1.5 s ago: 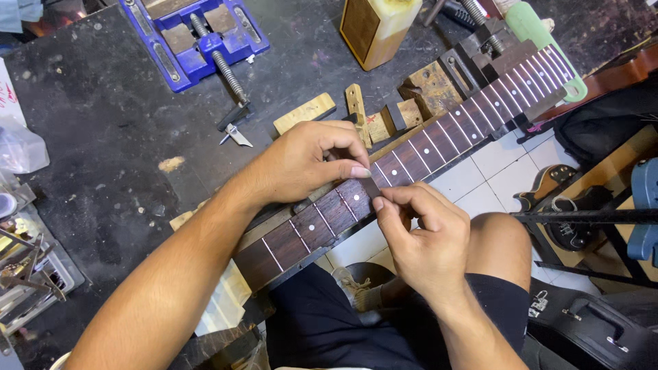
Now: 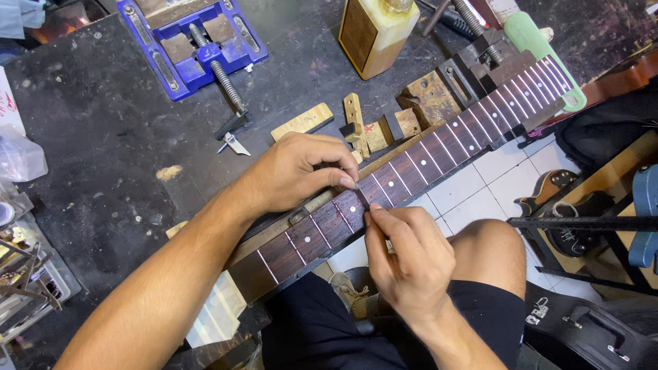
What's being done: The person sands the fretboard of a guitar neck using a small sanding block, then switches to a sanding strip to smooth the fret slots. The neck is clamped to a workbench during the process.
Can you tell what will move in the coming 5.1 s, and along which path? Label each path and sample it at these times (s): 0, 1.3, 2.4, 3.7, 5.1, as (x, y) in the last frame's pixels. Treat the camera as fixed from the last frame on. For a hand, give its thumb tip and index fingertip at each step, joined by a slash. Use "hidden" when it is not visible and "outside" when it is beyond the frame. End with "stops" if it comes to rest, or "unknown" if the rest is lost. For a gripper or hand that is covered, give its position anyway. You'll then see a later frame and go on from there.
small flat grey sanding strip: (362, 196) (359, 195) (367, 204) (362, 196) (372, 209)
left hand: (356, 179)/(351, 185) (353, 177)/(351, 182) (358, 182)/(358, 185) (353, 175)/(349, 181) (367, 190)/(361, 194)
right hand: (370, 214)/(373, 210) (369, 209)/(369, 210) (380, 217)/(381, 226) (377, 211)/(372, 217) (384, 224)/(383, 230)

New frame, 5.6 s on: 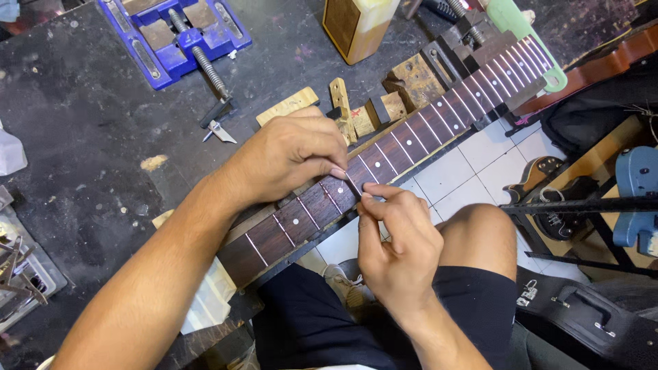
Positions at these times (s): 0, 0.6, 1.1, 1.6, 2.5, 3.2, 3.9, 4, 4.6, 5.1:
small flat grey sanding strip: (353, 187) (364, 197) (361, 194) (364, 193) (358, 187) (356, 188) (349, 180) (347, 181) (351, 179) (344, 171)
left hand: (348, 168)/(342, 174) (362, 182)/(352, 182) (360, 181)/(352, 181) (361, 180)/(355, 180) (349, 170)/(346, 173) (350, 164)/(353, 166) (341, 160)/(343, 164) (338, 165)/(338, 166) (344, 159)/(342, 163) (334, 150)/(334, 154)
right hand: (368, 203)/(363, 207) (377, 210)/(377, 216) (374, 209)/(372, 217) (375, 207)/(375, 211) (372, 205)/(370, 207) (370, 204)/(368, 206) (366, 194)/(360, 196) (359, 196)/(357, 200) (365, 195)/(362, 199) (360, 186)/(353, 188)

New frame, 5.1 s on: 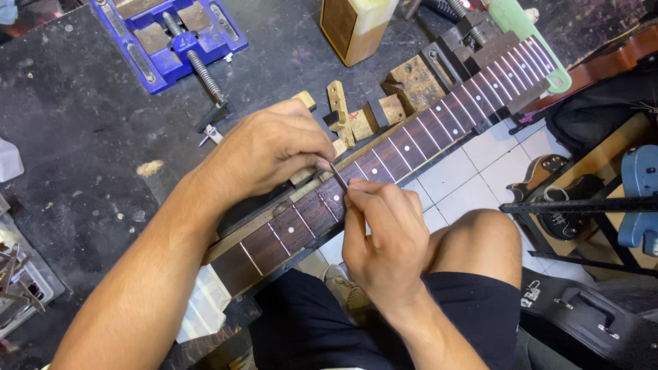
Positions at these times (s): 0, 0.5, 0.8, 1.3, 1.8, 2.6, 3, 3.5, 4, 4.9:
small flat grey sanding strip: (339, 179) (342, 181) (342, 183) (338, 180) (342, 181) (347, 185) (347, 185) (339, 178) (349, 189) (345, 181)
left hand: (330, 157)/(330, 161) (337, 161)/(334, 167) (334, 160)/(330, 168) (330, 161)/(323, 170) (336, 163)/(329, 168) (339, 168)/(334, 172) (340, 168)/(335, 173) (332, 160)/(327, 165) (342, 172)/(338, 177) (339, 156)/(329, 169)
right hand: (356, 194)/(348, 196) (356, 194)/(351, 197) (357, 198)/(351, 200) (353, 195)/(348, 199) (356, 196)/(353, 200) (360, 199)/(358, 203) (359, 200)/(357, 204) (350, 194)/(346, 198) (363, 204)/(360, 212) (359, 195)/(357, 197)

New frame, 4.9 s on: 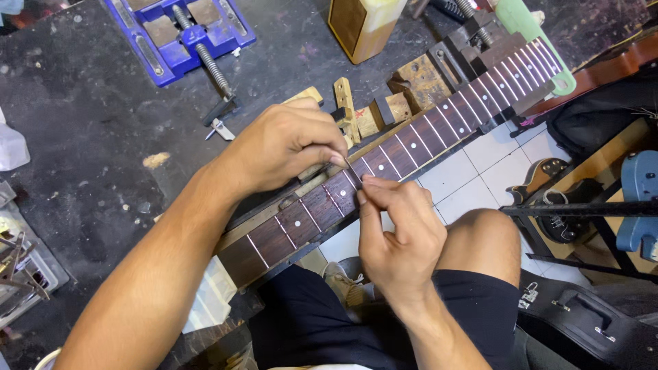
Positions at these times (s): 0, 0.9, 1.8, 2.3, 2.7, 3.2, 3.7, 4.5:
small flat grey sanding strip: (353, 176) (347, 172) (345, 171) (351, 174) (348, 172) (359, 185) (357, 184) (363, 194)
left hand: (346, 151)/(337, 164) (340, 153)/(334, 159) (338, 150)/(334, 159) (342, 153)/(337, 160) (339, 153)/(335, 160) (356, 166)/(350, 170) (351, 165)/(346, 169) (358, 171)/(358, 177)
right hand: (366, 190)/(364, 192) (362, 185)/(357, 189) (362, 187)/(356, 188) (365, 187)/(362, 191) (363, 187)/(358, 190) (374, 198)/(372, 202) (368, 198)/(365, 202) (378, 208)/(375, 212)

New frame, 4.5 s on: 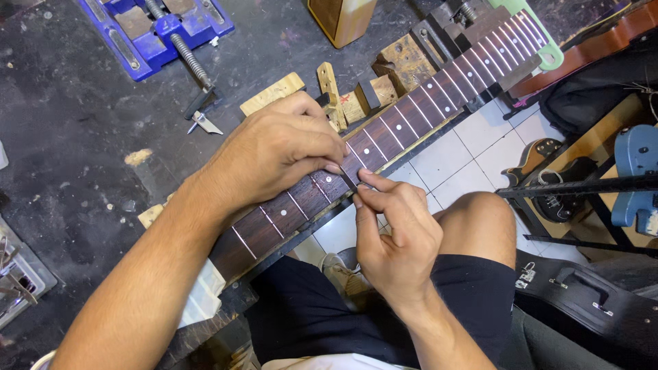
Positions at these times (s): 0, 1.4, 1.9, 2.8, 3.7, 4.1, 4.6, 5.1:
small flat grey sanding strip: (347, 181) (350, 182) (352, 184) (351, 182) (348, 179) (342, 183) (337, 171) (322, 179)
left hand: (341, 158)/(341, 163) (344, 161)/(347, 164) (346, 169)/(348, 167) (343, 163)/(344, 166) (336, 159)/(340, 161) (331, 163)/(332, 163) (329, 147)/(313, 154) (316, 155)/(299, 166)
right hand: (363, 194)/(360, 198) (365, 196)/(362, 200) (367, 200)/(365, 204) (365, 196)/(363, 198) (362, 194)/(362, 195) (360, 194)/(359, 196) (348, 187)/(353, 178) (330, 198)/(335, 190)

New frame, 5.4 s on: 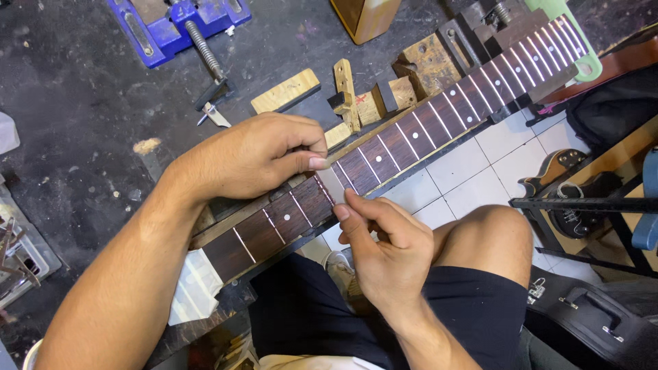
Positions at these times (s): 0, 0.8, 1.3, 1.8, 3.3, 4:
left hand: (327, 162)/(309, 171) (321, 156)/(307, 168) (327, 161)/(309, 169) (326, 159)/(313, 168) (329, 165)/(307, 170) (337, 174)/(319, 169)
right hand: (339, 208)/(343, 200) (345, 201)/(342, 192) (351, 199)/(348, 190) (352, 197)/(351, 184) (348, 203)/(346, 199) (359, 204)/(356, 195)

